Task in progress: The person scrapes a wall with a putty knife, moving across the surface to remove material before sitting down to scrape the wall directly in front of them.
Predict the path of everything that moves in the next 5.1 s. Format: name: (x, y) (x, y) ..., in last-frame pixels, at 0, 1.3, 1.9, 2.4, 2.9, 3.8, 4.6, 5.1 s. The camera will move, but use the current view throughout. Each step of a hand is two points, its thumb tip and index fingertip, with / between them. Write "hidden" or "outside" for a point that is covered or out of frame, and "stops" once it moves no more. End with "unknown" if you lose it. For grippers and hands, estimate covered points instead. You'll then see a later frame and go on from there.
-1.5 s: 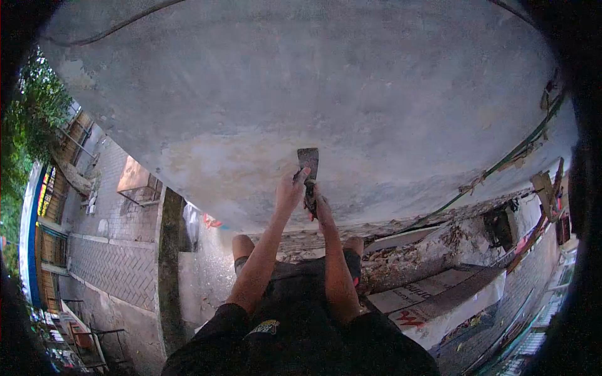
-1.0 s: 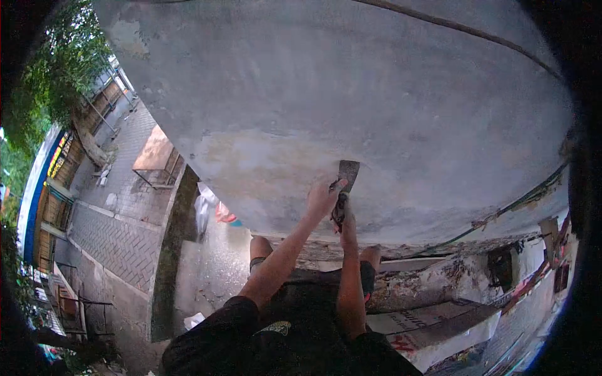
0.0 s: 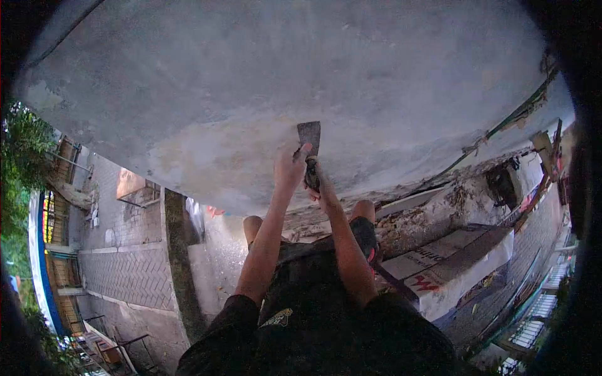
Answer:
left hand: (308, 148)/(302, 151) (311, 148)/(303, 153) (313, 147)/(305, 146) (314, 146)/(308, 151) (318, 142)/(314, 149) (315, 143)/(309, 144) (315, 145)/(312, 147) (317, 145)/(316, 148)

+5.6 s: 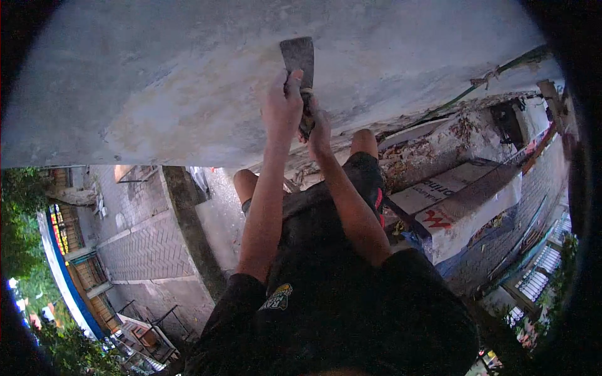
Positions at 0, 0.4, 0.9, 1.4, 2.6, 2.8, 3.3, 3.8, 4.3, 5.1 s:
metal putty knife with dark handle: (303, 86) (305, 84) (305, 83) (307, 84) (308, 83) (310, 84) (310, 87) (301, 88) (291, 94) (290, 91)
left hand: (298, 74)/(294, 80) (298, 73)/(295, 80) (301, 71)/(296, 75) (300, 72)/(297, 77) (305, 70)/(301, 76) (304, 70)/(299, 75) (304, 76)/(300, 79) (294, 77)/(294, 85) (286, 82)/(279, 89) (284, 79)/(286, 89)
right hand: (314, 103)/(302, 114) (319, 99)/(304, 117) (319, 99)/(302, 110) (319, 100)/(302, 110) (317, 104)/(302, 112) (319, 101)/(304, 112) (319, 103)/(303, 108) (313, 102)/(300, 115) (302, 107)/(290, 126) (304, 106)/(292, 126)

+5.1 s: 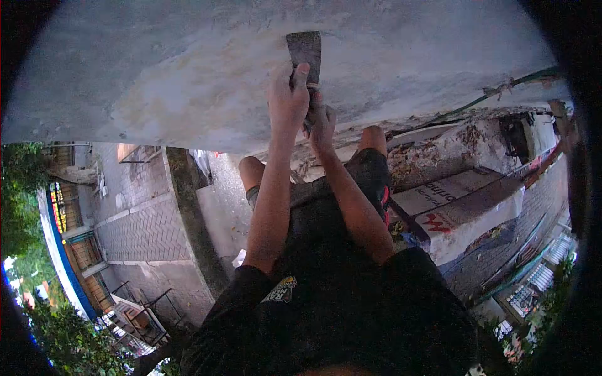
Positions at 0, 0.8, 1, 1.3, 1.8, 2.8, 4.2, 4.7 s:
metal putty knife with dark handle: (309, 80) (311, 80) (311, 81) (308, 81) (321, 77) (304, 75) stops
left hand: (305, 66)/(305, 77) (306, 66)/(303, 74) (307, 67)/(302, 74) (303, 66)/(300, 72) (312, 74)/(318, 73) (297, 63)/(312, 73) (295, 63)/(312, 79) (295, 62)/(311, 79)
right hand: (321, 96)/(307, 115) (322, 96)/(307, 113) (320, 97)/(307, 114) (320, 96)/(303, 114) (328, 104)/(325, 98) (302, 105)/(307, 97) stops

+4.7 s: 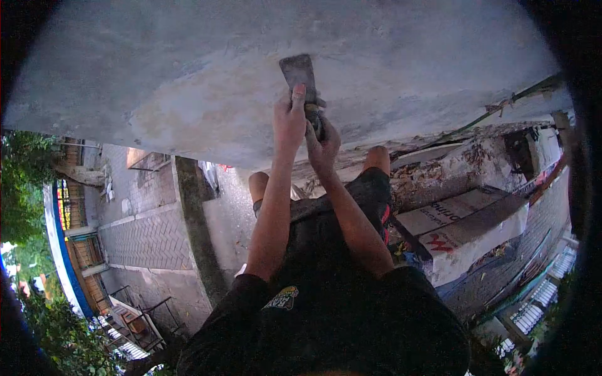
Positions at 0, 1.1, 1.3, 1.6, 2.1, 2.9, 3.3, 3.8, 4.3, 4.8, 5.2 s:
metal putty knife with dark handle: (307, 97) (300, 94) (299, 94) (300, 95) (301, 94) (296, 91) (295, 99) (286, 99) stops
left hand: (300, 84)/(315, 100) (295, 85)/(307, 98) (292, 85)/(306, 96) (294, 85)/(308, 95) (295, 83)/(309, 98) (289, 83)/(306, 95) (287, 88)/(300, 100) (278, 90)/(294, 102) stops
right hand: (306, 122)/(311, 116) (298, 121)/(302, 114) (299, 122)/(302, 116) (298, 122)/(301, 117) (298, 120)/(301, 115) (296, 120)/(299, 115) (292, 128)/(299, 130) (281, 138)/(290, 143) stops

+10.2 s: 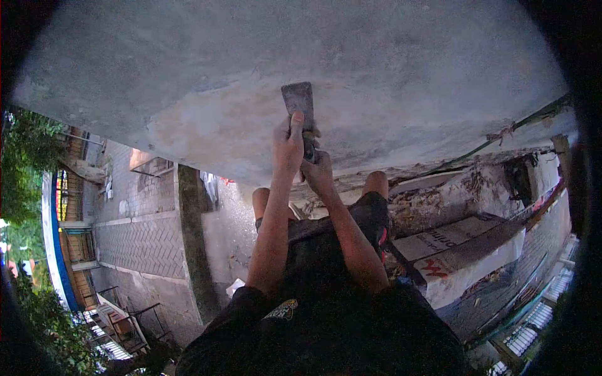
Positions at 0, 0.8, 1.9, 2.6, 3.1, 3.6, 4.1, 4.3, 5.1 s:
metal putty knife with dark handle: (304, 120) (304, 119) (302, 121) (305, 124) (306, 122) (308, 123) (314, 141) (323, 192) (313, 169)
left hand: (300, 111)/(310, 128) (298, 111)/(312, 127) (296, 112)/(308, 129) (302, 113)/(311, 127) (301, 112)/(313, 127) (305, 114)/(315, 129) (310, 138)/(311, 142) (300, 171)/(297, 170) (308, 157)/(309, 159)
right hand: (295, 157)/(301, 167) (298, 159)/(305, 169) (292, 160)/(299, 171) (294, 155)/(299, 168) (298, 159)/(302, 170) (299, 159)/(303, 172) (306, 170)/(313, 171) (322, 197)/(326, 199) (310, 189)/(310, 190)

